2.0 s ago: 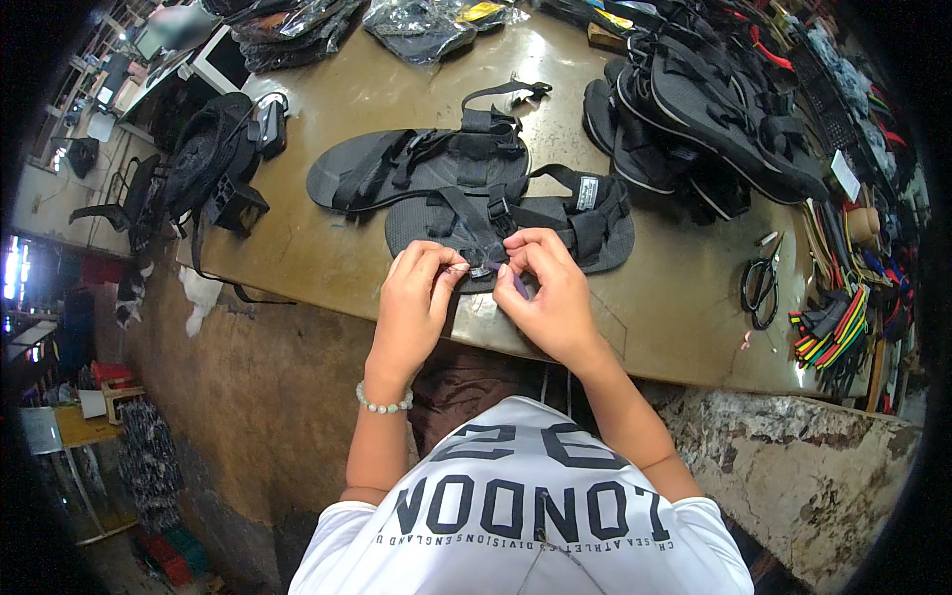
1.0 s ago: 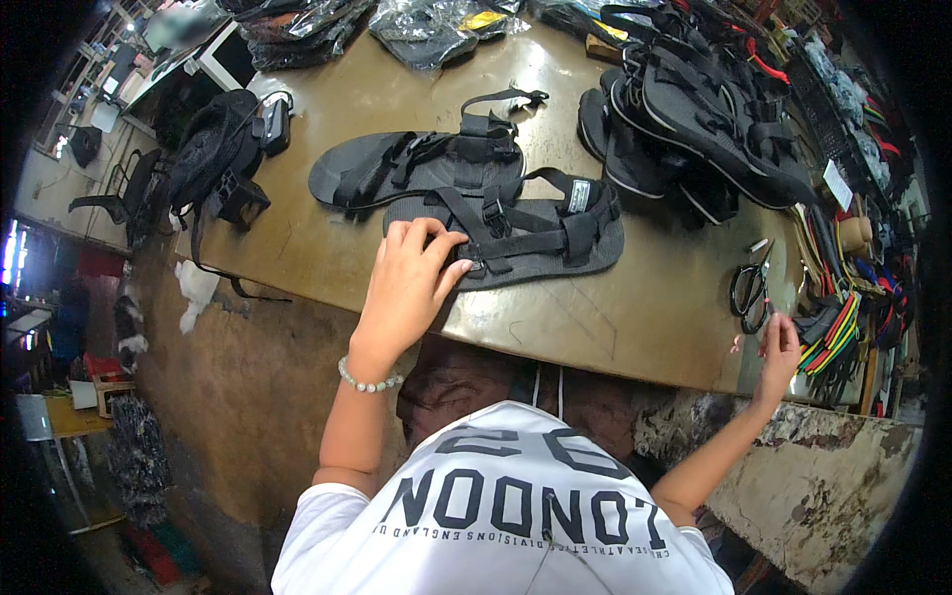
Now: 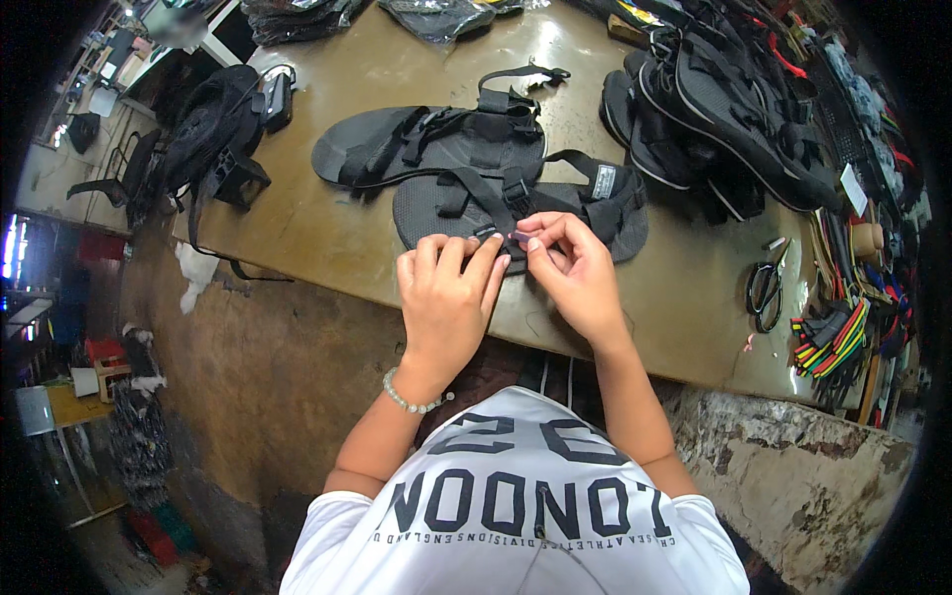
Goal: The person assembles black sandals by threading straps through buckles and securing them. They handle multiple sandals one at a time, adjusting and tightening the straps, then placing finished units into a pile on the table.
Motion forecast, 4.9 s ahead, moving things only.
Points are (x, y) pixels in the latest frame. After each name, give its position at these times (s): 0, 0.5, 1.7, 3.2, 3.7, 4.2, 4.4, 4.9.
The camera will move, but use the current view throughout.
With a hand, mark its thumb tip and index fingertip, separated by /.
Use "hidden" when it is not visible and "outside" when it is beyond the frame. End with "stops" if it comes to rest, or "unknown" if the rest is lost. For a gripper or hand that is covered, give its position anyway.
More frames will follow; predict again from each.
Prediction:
black strap sandal: (519, 217) (522, 215) (521, 214) (526, 217) (540, 223) (547, 241) stops
small purple lighter: (528, 239) (536, 263) (531, 251) (671, 178) (703, 196) (629, 172) (625, 151) (604, 153)
left hand: (499, 262)/(495, 241) (495, 262)/(490, 252) (481, 251)/(474, 243) (472, 278)/(470, 240) (558, 265)/(569, 227) (535, 168)/(531, 192) (535, 175)/(534, 190) (545, 176)/(527, 191)
right hand: (528, 243)/(532, 244) (517, 255)/(526, 257) (515, 234)/(525, 238) (692, 199)/(675, 193) (691, 221)/(695, 209) (622, 186)/(628, 188) (616, 164)/(623, 166) (596, 154)/(608, 154)

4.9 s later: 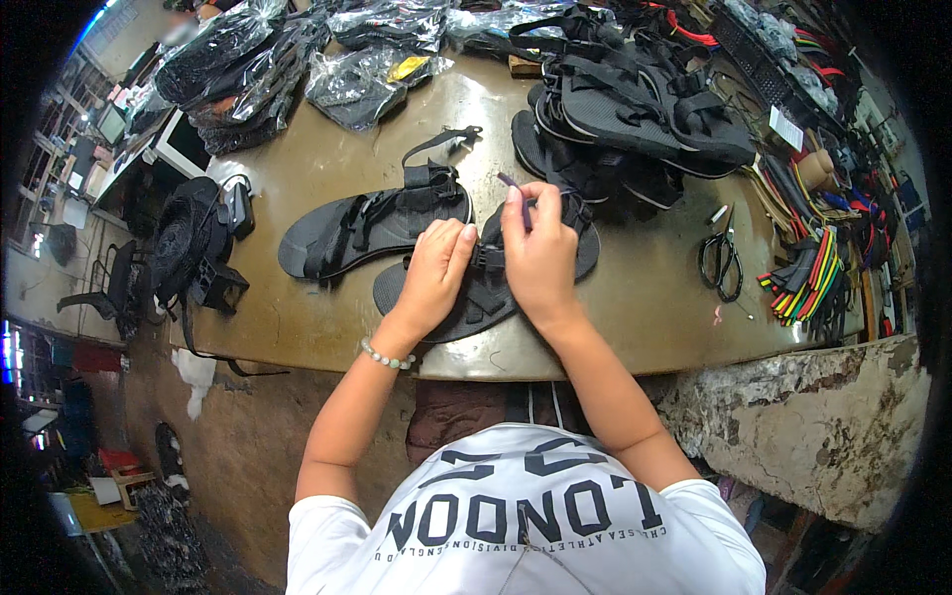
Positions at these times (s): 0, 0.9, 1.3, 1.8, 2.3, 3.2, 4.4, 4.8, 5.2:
black strap sandal: (485, 283) (490, 281) (575, 113) (660, 94) stops
black strap sandal: (375, 228) (375, 228) (375, 228) (396, 246) (433, 282) (451, 262) stops
small purple lighter: (518, 195) (559, 203) (750, 55) (826, 122) (736, 172) (488, 302) (460, 298) (462, 277) (464, 296)
left hand: (472, 231)/(464, 247) (415, 244)/(423, 263) outside (383, 236)/(361, 218) (536, 191)/(525, 178) (413, 322)/(407, 311) (409, 301)/(408, 297) (415, 304)/(410, 290) (417, 301)/(416, 296)
right hand: (510, 198)/(522, 195) (558, 208)/(573, 193) (763, 68)/(770, 69) (841, 124)/(841, 124) (666, 284)/(648, 285) (507, 305)/(500, 289) (443, 293)/(455, 283) (446, 276)/(452, 265) (448, 291)/(456, 286)

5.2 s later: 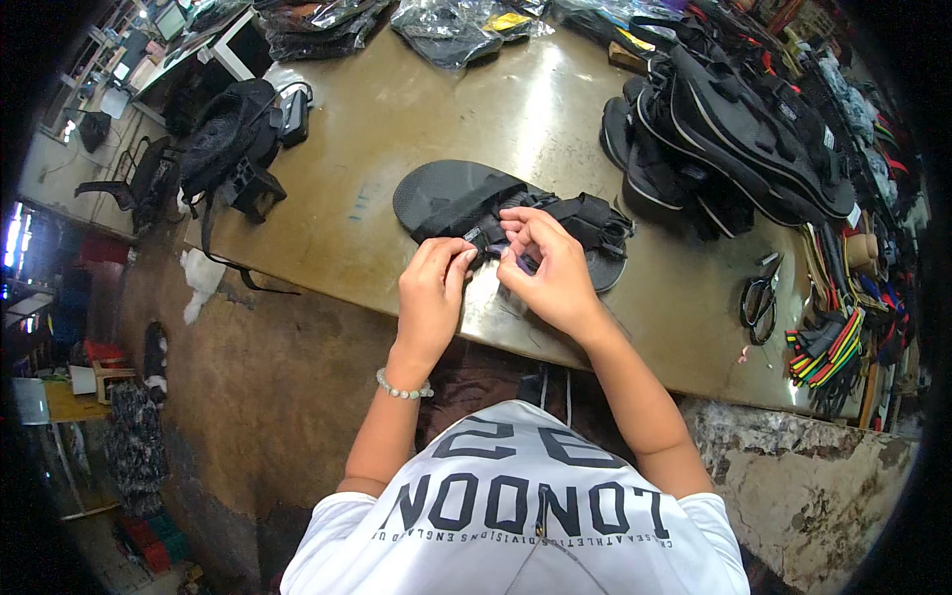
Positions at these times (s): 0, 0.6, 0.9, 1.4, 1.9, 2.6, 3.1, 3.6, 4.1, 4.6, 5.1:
small purple lighter: (519, 262) (520, 254) (517, 255) (512, 262) (503, 265) (537, 202) (515, 251) (511, 249) (510, 225) (503, 191) (527, 250)
left hand: (469, 253)/(468, 248) (458, 246)/(460, 244) (476, 253)/(470, 247) (459, 250)/(459, 252) (457, 249)/(459, 251) (469, 245)/(468, 234) (460, 241)/(455, 243) (458, 246)/(455, 244) (445, 237)/(443, 239) (493, 265)/(482, 236) (469, 251)/(465, 245)
right hand: (504, 251)/(514, 249) (500, 244)/(510, 244) (500, 241)/(508, 242) (495, 251)/(507, 239) (488, 256)/(504, 250) (538, 210)/(534, 210) (496, 241)/(508, 242) (492, 243)/(504, 247) (498, 223)/(504, 229) (505, 195)/(506, 204) (510, 245)/(516, 241)

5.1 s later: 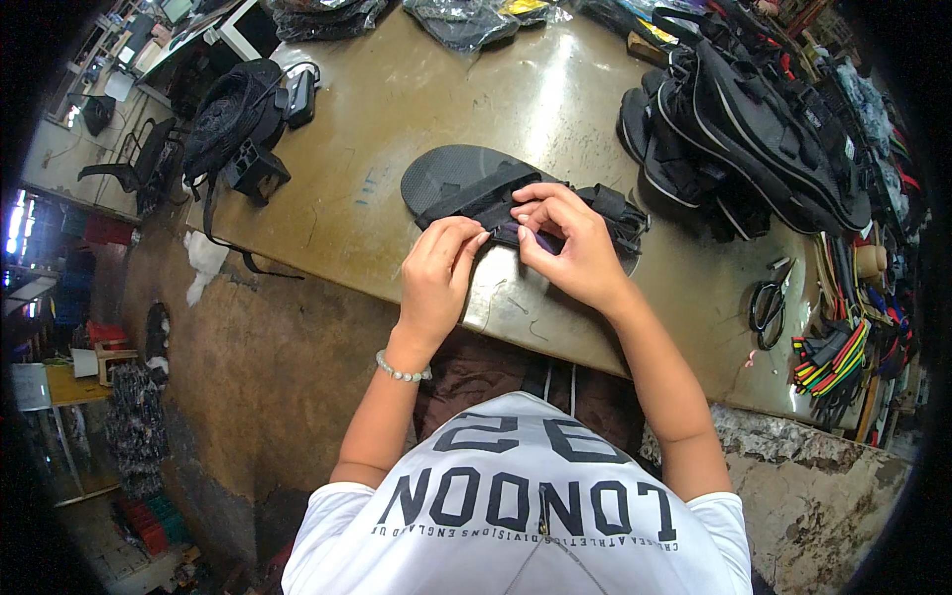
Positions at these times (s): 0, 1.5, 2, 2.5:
small purple lighter: (538, 241) (529, 246) (532, 241) (537, 221)
left hand: (478, 240)/(474, 233) (475, 244)/(471, 234) (463, 246)/(464, 242) (484, 244)/(472, 214)
right hand: (522, 235)/(528, 231) (511, 238)/(522, 229) (510, 236)/(520, 229) (524, 214)/(525, 210)

